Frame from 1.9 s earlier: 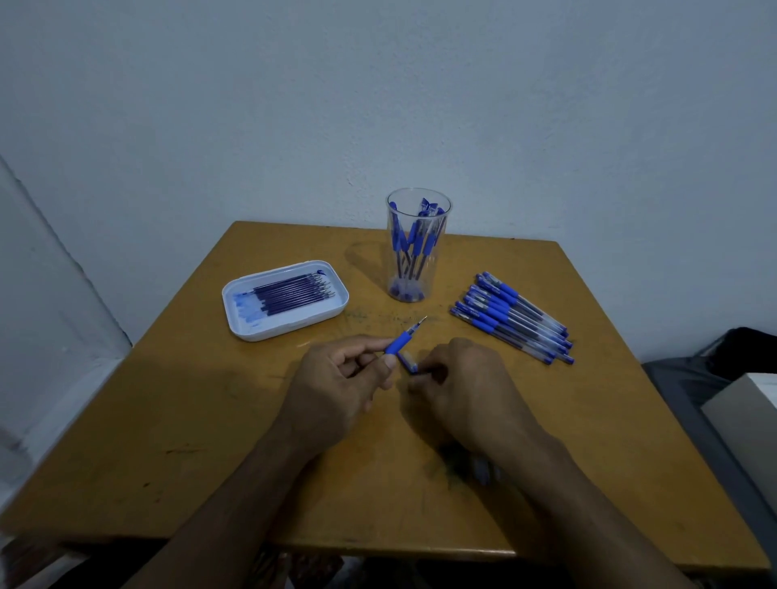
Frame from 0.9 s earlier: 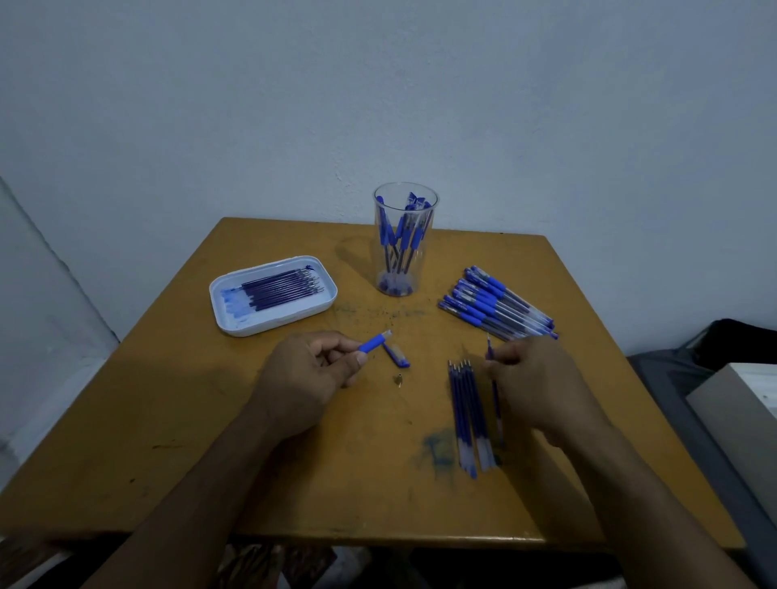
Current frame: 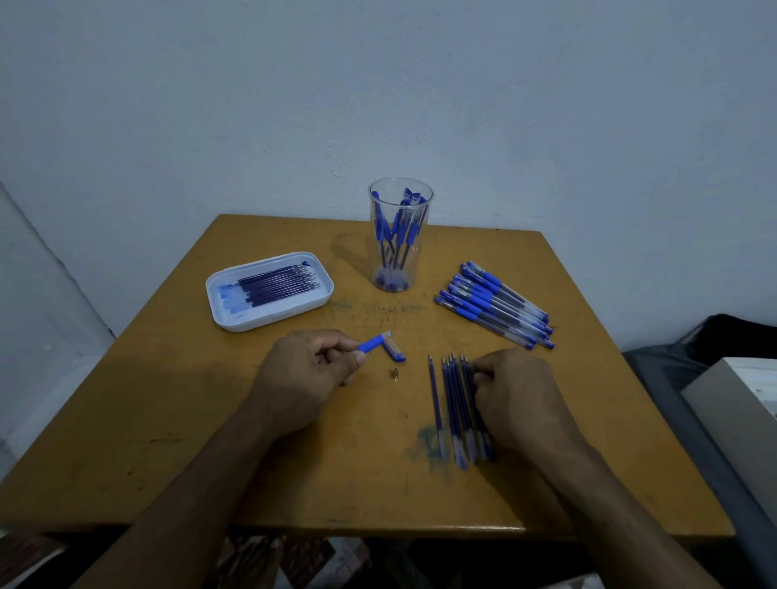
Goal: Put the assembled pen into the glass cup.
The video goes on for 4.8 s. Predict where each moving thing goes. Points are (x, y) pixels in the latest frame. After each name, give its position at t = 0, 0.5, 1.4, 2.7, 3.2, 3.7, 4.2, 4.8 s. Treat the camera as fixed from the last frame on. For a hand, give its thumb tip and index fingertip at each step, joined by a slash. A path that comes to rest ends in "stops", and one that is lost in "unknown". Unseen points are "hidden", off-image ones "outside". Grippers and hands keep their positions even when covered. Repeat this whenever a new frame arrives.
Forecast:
clear pen with blue grip: (368, 346) (368, 347) (369, 346) (161, 281) (263, 282) (373, 318) (384, 327) (387, 333)
blue ink refill: hidden hidden hidden hidden (313, 297) (442, 275) (467, 277) (450, 287)
bunch of blue ink refills: (459, 409) (452, 392) (452, 393) hidden (444, 415) stops
left hand: (361, 352)/(367, 347) (362, 353)/(367, 348) (363, 353)/(367, 347) (155, 287)/(157, 281) (256, 289)/(262, 277) (364, 324)/(378, 305) (374, 335)/(386, 314) (377, 341)/(389, 317)
right hand: (480, 371)/(467, 382) (422, 380)/(463, 340) (430, 376)/(461, 347) (269, 294)/(264, 293) (320, 290)/(306, 279) (437, 279)/(425, 289) (464, 274)/(451, 288) (445, 285)/(431, 300)

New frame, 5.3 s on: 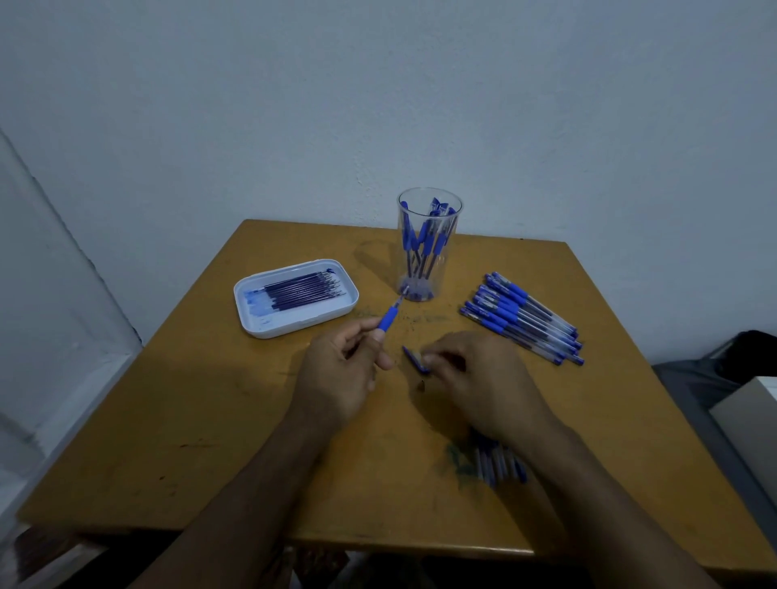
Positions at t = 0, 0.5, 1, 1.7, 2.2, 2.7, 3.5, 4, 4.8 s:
clear pen with blue grip: (386, 321) (395, 326) (412, 353) (416, 356) (415, 354) (418, 353) (380, 323) (415, 346) (424, 351)
clear and blue pen cap: (415, 361) (415, 361) (415, 361) (415, 361) (415, 361) (415, 361) (415, 352) (465, 313) (450, 336)
small metal pen tip: (421, 386) (430, 361) (440, 332) (439, 343) (438, 341) (440, 343) (398, 299) (440, 331) hidden
blue ink refill: (398, 302) (409, 307) (430, 339) hidden hidden hidden hidden hidden hidden
left hand: (375, 329)/(384, 317) (383, 338)/(396, 324) (399, 360)/(413, 345) (405, 363)/(420, 346) (403, 361)/(418, 344) (407, 362)/(422, 338) (372, 331)/(379, 315) (405, 356)/(416, 333) (410, 360)/(423, 336)
right hand: (426, 350)/(417, 352) (430, 355)/(416, 354) (449, 329)/(440, 325) (444, 324)/(446, 353) (440, 334)/(433, 333) (443, 329)/(440, 342) (414, 344)/(417, 339) (471, 310)/(472, 295) (452, 335)/(457, 320)

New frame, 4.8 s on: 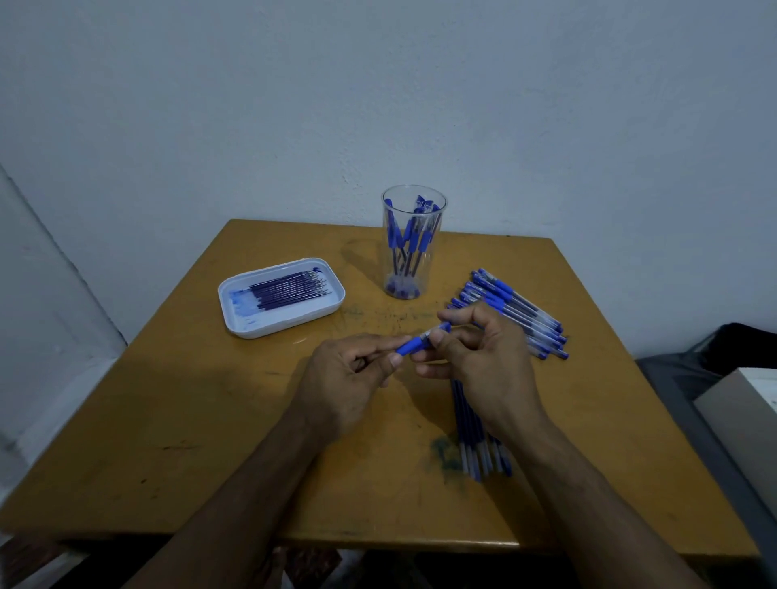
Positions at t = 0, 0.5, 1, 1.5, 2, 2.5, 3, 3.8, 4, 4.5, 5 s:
clear pen with blue grip: (409, 347) (423, 330) (455, 139) (410, 225) hidden hidden hidden hidden hidden hidden hidden
clear pen with blue grip: hidden hidden hidden hidden hidden hidden (471, 294) (402, 359) (398, 356) (399, 358) (393, 354)
clear and blue pen cap: (435, 333) (452, 309) (488, 101) (418, 184) hidden hidden hidden hidden hidden hidden hidden
clear and blue pen cap: hidden hidden hidden hidden hidden hidden (460, 284) (424, 340) (423, 338) (425, 341) (436, 335)
left hand: (396, 357)/(408, 333) (392, 346)/(399, 315) (390, 343)/(390, 311) (390, 342)/(387, 313) (389, 344)/(387, 316) (391, 344)/(388, 315) (391, 345)/(389, 317) (395, 358)/(401, 348) (393, 360)/(404, 360) (393, 363)/(406, 357) (386, 356)/(397, 347)
right hand: (437, 331)/(441, 316) (444, 309)/(454, 290) (486, 113)/(493, 76) (421, 182)/(417, 173) (457, 218)/(455, 224) (481, 314)/(478, 308) (470, 289)/(475, 290) (411, 339)/(415, 335) (413, 340)/(410, 340) (419, 342)/(416, 343) (431, 327)/(428, 330)

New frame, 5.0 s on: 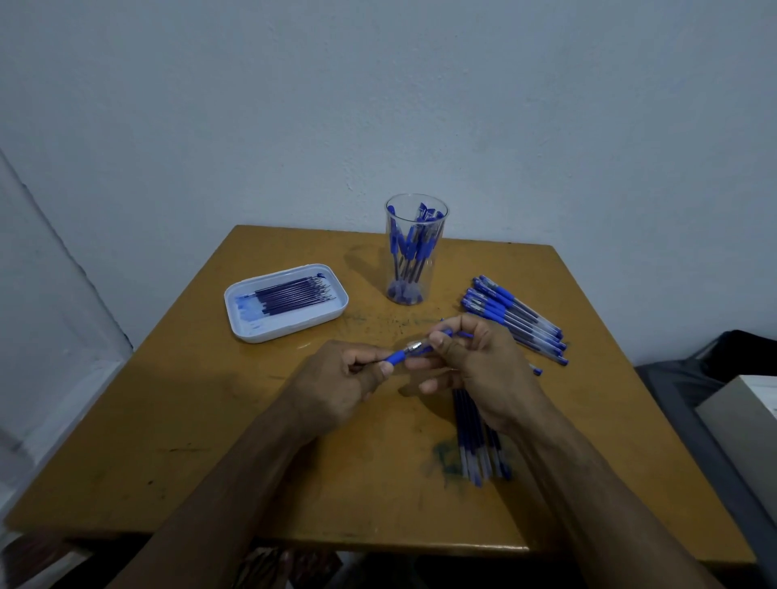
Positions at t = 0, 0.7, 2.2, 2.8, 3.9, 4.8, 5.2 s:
clear pen with blue grip: (395, 359) (383, 348) (400, 364) (399, 363) (389, 344) (390, 358) (393, 361)
clear and blue pen cap: (437, 341) (408, 364) stops
small metal pen tip: (415, 347) (400, 334) (424, 354) (427, 349) (412, 392) stops
blue ink refill: hidden hidden hidden (415, 356) (407, 327) (499, 406) (497, 433)
left hand: (388, 362)/(398, 352) (379, 352)/(387, 340) (396, 370)/(407, 360) (398, 370)/(408, 361) (383, 353)/(390, 350) (383, 365)/(391, 369) (387, 368)/(392, 371)
right hand: (433, 334)/(430, 336) (415, 356)/(408, 356) (423, 358)/(416, 344) (427, 344)/(426, 351) (415, 363)/(414, 356) (488, 355)/(480, 370) (488, 379)/(492, 401)

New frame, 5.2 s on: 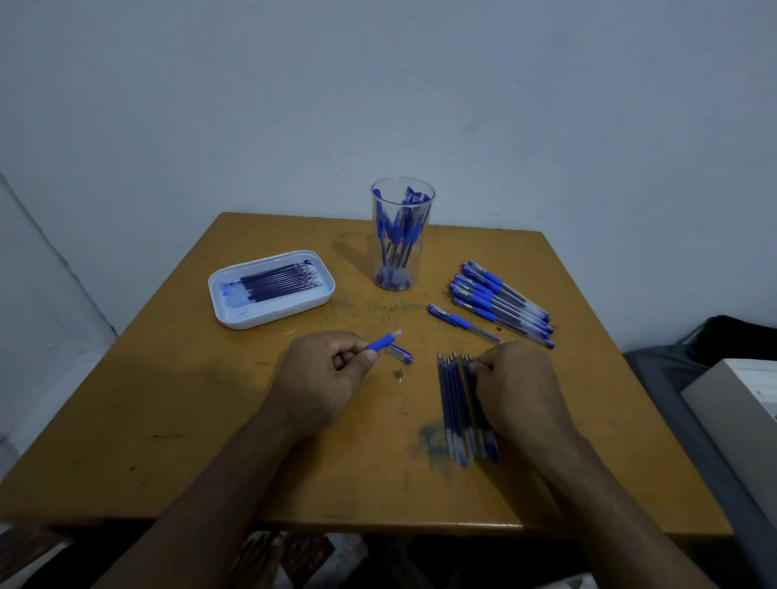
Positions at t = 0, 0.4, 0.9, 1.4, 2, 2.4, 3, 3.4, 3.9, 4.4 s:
clear pen with blue grip: (379, 345) (379, 345) (270, 285) (144, 269) (167, 270) (197, 267) (345, 299) (384, 328) stops
blue ink refill: hidden hidden hidden hidden hidden (272, 270) (404, 272) (460, 278) stops
left hand: (373, 352)/(379, 355) (371, 351)/(378, 352) (264, 294)/(268, 283) (137, 275)/(144, 271) (154, 276)/(160, 271) (190, 275)/(197, 268) (338, 308)/(347, 299) (375, 336)/(387, 323) (379, 340)/(389, 324) (382, 340)/(392, 321)
right hand: (475, 362)/(479, 384) (466, 357)/(470, 375) (360, 308)/(358, 307) (271, 288)/(265, 289) (266, 295)/(267, 295) (278, 275)/(265, 271) (395, 278)/(390, 295) (456, 274)/(441, 284) (448, 282)/(436, 293) (449, 282)/(436, 295)

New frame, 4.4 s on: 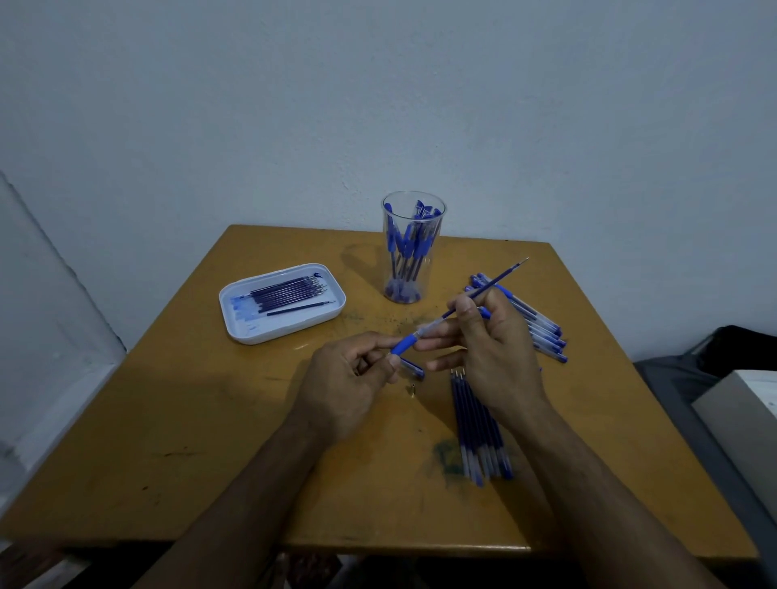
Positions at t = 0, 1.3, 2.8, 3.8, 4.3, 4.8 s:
clear pen with blue grip: (402, 346) (397, 349) (405, 360) (381, 332) (407, 348) (409, 348)
clear and blue pen cap: (412, 368) (412, 368) (412, 368) (411, 359) (455, 311) (433, 328)
small metal pen tip: (412, 393) hidden (426, 351) (398, 311) (428, 332) hidden
blue ink refill: (471, 296) (415, 334) hidden hidden hidden hidden
left hand: (395, 356)/(406, 336) (387, 357)/(398, 344) (395, 370)/(406, 349) (377, 342)/(380, 324) (398, 360)/(405, 336) (399, 359)/(406, 333)
right hand: (464, 298)/(450, 311) (441, 328)/(435, 327) (427, 336)/(423, 343) (409, 361)/(411, 354) (455, 315)/(455, 293) (436, 330)/(443, 316)

